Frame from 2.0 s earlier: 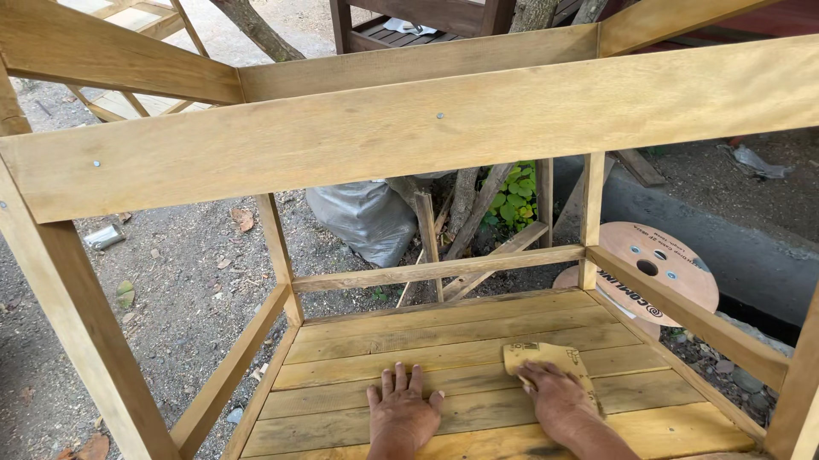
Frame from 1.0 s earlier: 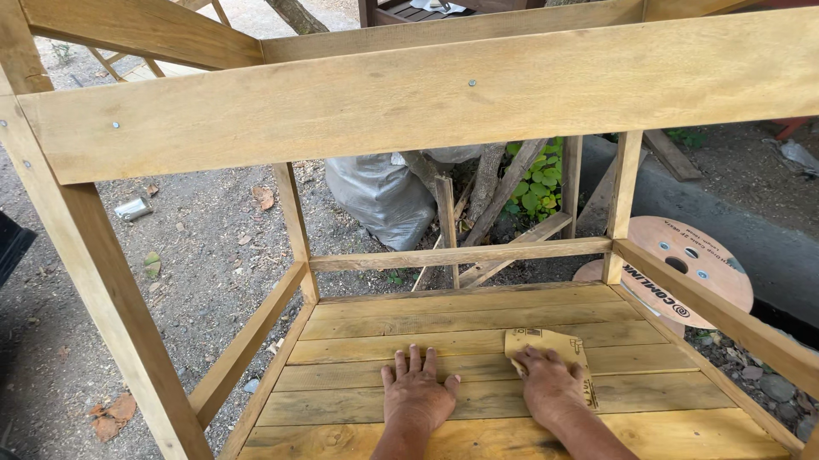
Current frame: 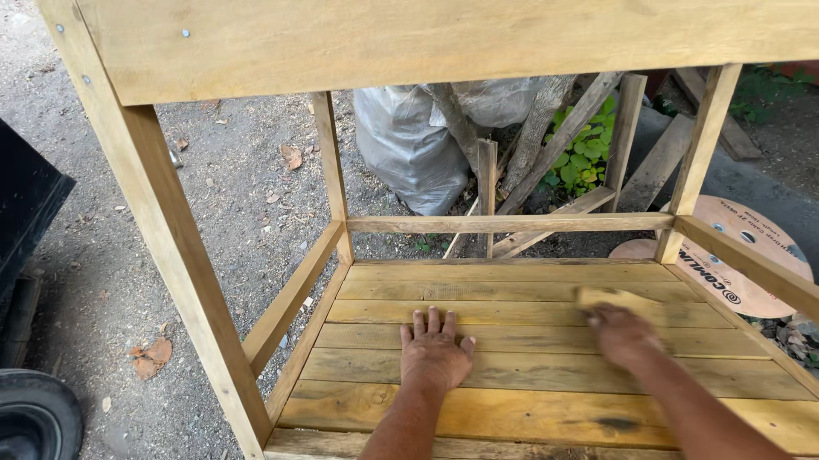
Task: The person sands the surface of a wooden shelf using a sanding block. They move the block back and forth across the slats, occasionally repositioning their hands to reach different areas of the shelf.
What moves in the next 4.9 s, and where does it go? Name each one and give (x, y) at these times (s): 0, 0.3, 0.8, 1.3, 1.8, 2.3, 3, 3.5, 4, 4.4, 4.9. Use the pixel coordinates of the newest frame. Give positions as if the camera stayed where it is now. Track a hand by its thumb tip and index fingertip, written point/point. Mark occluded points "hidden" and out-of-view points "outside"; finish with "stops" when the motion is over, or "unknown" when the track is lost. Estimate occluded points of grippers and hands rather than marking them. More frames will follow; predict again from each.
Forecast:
sanding block wrapped in tan sandpaper: (618, 308) (523, 302) (461, 302) (486, 296) (446, 299) (434, 293) (441, 296) (433, 291) (422, 290) (417, 281) (404, 281)
left hand: (467, 339)/(448, 312) (452, 329)/(437, 303) (431, 323)/(416, 298) (418, 325)/(403, 301) (416, 332)/(402, 307) (416, 341)/(404, 312) (420, 334)/(404, 307) (413, 329)/(393, 304) (418, 332)/(396, 303) (416, 329)/(396, 304) (409, 327)/(386, 304)
right hand: (587, 314)/(589, 309) (510, 318)/(507, 307) (433, 322)/(429, 306) (467, 308)/(465, 295) (426, 313)/(424, 299) (417, 306)/(414, 293) (432, 312)/(425, 299) (430, 309)/(416, 294) (412, 305)/(408, 294) (400, 295)/(399, 286) (385, 293)/(384, 286)

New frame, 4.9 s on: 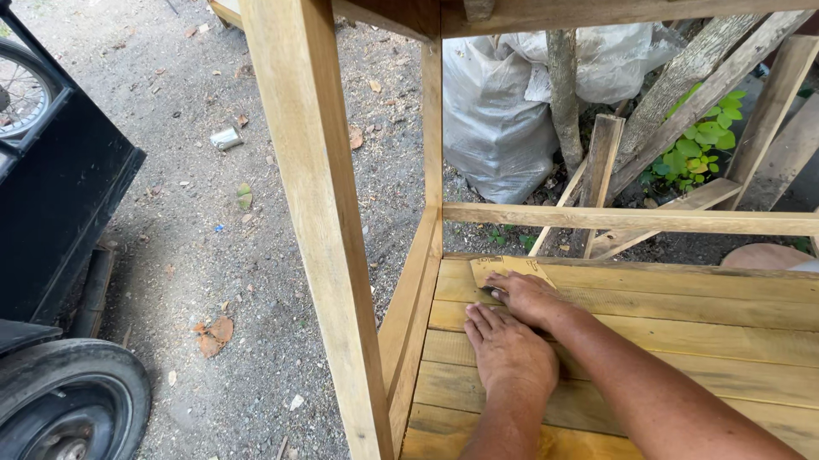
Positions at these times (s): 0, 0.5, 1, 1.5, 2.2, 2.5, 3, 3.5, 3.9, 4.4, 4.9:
sanding block wrapped in tan sandpaper: (509, 276) (497, 273) (498, 274) (505, 272) (524, 286) (506, 277) (772, 304) outside (747, 314) (727, 315) (706, 312)
left hand: (527, 336)/(491, 304) (512, 326)/(482, 316) (504, 318)/(472, 299) (513, 322)/(484, 311) (510, 314)/(479, 305) (507, 318)/(477, 301) (513, 324)/(489, 297) (529, 322)/(501, 295) (645, 346)/(607, 310) stops
right hand: (486, 290)/(480, 280) (471, 290)/(465, 273) (474, 301)/(466, 276) (479, 299)/(473, 276) (515, 310)/(504, 293) (472, 301)/(466, 279) (711, 299)/(706, 287) outside/(817, 315) (724, 320)/(711, 308) (698, 314)/(690, 300) (688, 326)/(674, 318)

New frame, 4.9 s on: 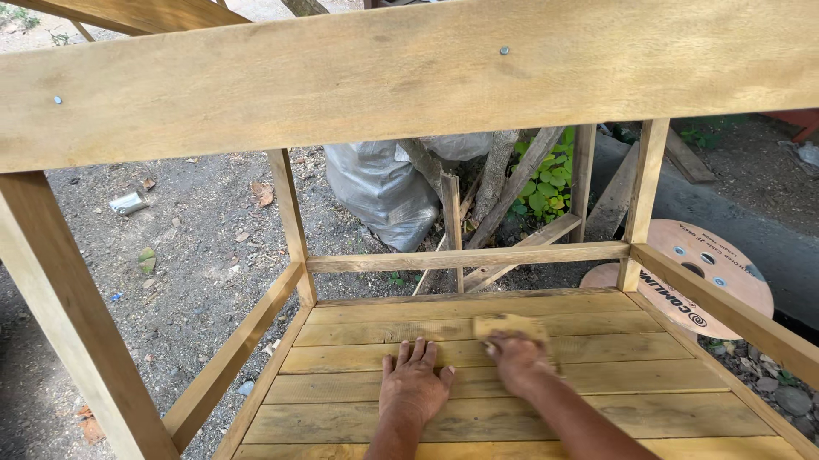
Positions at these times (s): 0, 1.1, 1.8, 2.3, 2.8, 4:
sanding block wrapped in tan sandpaper: (511, 333) (519, 372) (445, 380) (553, 374) (630, 367) (455, 366)
left hand: (449, 368)/(430, 343) (370, 411)/(350, 377) (365, 410)/(349, 377) (411, 410)/(380, 374) (429, 406)/(398, 370) (344, 408)/(326, 377)
right hand: (495, 347)/(494, 341) (490, 381)/(492, 369) (419, 402)/(423, 384) (537, 392)/(528, 374) (601, 383)/(594, 366) (431, 391)/(429, 368)

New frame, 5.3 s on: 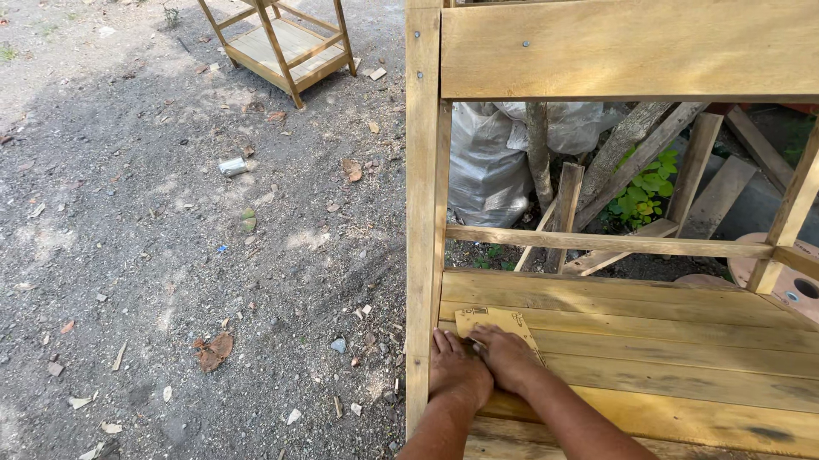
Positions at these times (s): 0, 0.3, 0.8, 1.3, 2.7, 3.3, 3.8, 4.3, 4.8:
sanding block wrapped in tan sandpaper: (494, 332) (624, 334) (479, 332) (467, 324) (609, 343) (624, 346) (663, 348) (521, 333) (466, 328)
left hand: (479, 363)/(468, 347) (481, 370)/(462, 356) (454, 342)/(428, 331) (456, 343)/(429, 331) (447, 376)/(441, 353) (451, 373)/(443, 349) (452, 360)/(441, 340) (457, 363)/(447, 343) (445, 324)/(421, 316)
right hand: (474, 340)/(470, 328) (593, 336)/(588, 325) (470, 358)/(458, 334) (449, 338)/(442, 328) (590, 353)/(583, 338) (597, 352)/(594, 343) (642, 349)/(640, 336) (515, 350)/(507, 336) (448, 353)/(453, 329)

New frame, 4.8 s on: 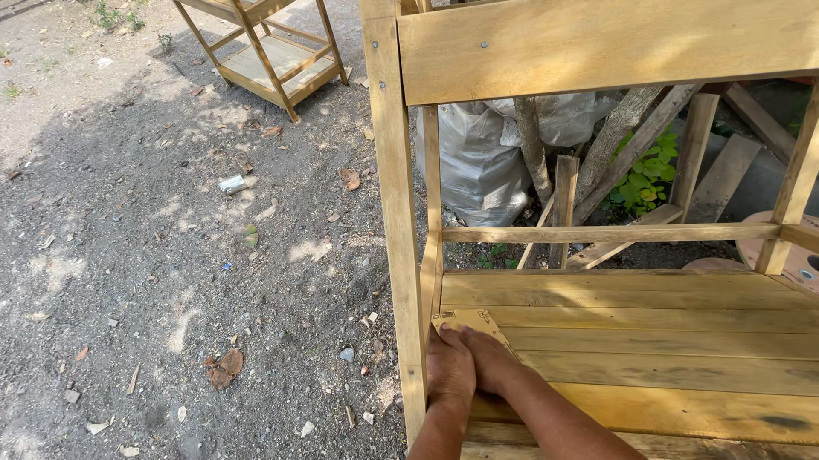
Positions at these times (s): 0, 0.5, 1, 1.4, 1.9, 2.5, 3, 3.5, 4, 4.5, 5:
sanding block wrapped in tan sandpaper: (470, 331) (513, 334) (665, 339) outside outside outside (707, 370) (559, 378) (525, 372) (589, 377) (661, 399)
left hand: (447, 329)/(423, 322) (469, 343)/(459, 337) (503, 356)/(473, 330) (555, 364)/(527, 336) (546, 362)/(521, 336) (534, 370)/(506, 342) (517, 384)/(493, 352) (488, 384)/(471, 355) stops
right hand: (453, 358)/(457, 333) (509, 356)/(489, 341) (635, 348)/(628, 336) outside outside/(815, 360) outside/(817, 361) (690, 389)/(673, 373) (555, 417)/(544, 397) (513, 404)/(499, 376) (580, 410)/(564, 385) (645, 420)/(627, 398)

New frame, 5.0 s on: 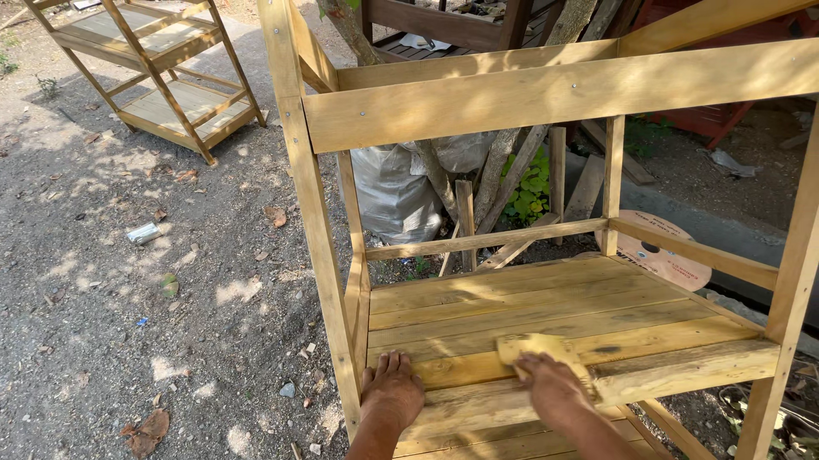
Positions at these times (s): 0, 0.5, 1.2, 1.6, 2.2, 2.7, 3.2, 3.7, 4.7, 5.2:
sanding block wrapped in tan sandpaper: (540, 356) (605, 352) (557, 352) (681, 322) (675, 315) (677, 313) (569, 327) (482, 342) (432, 350) (425, 352)
left hand: (413, 373)/(402, 352) (412, 374)/(401, 355) (457, 369)/(428, 346) (466, 364)/(434, 344) (472, 361)/(436, 343) (476, 360)/(440, 342) (432, 370)/(412, 348) (413, 368)/(388, 348) (405, 370)/(388, 351) (409, 351)/(388, 341)
right hand: (530, 374)/(519, 362) (598, 378)/(586, 361) (565, 376)/(548, 354) (649, 332)/(644, 322) (650, 322)/(646, 319) (657, 320)/(653, 316) (563, 343)/(555, 331) (483, 365)/(473, 357) (431, 373)/(416, 360) (406, 398)/(400, 382)

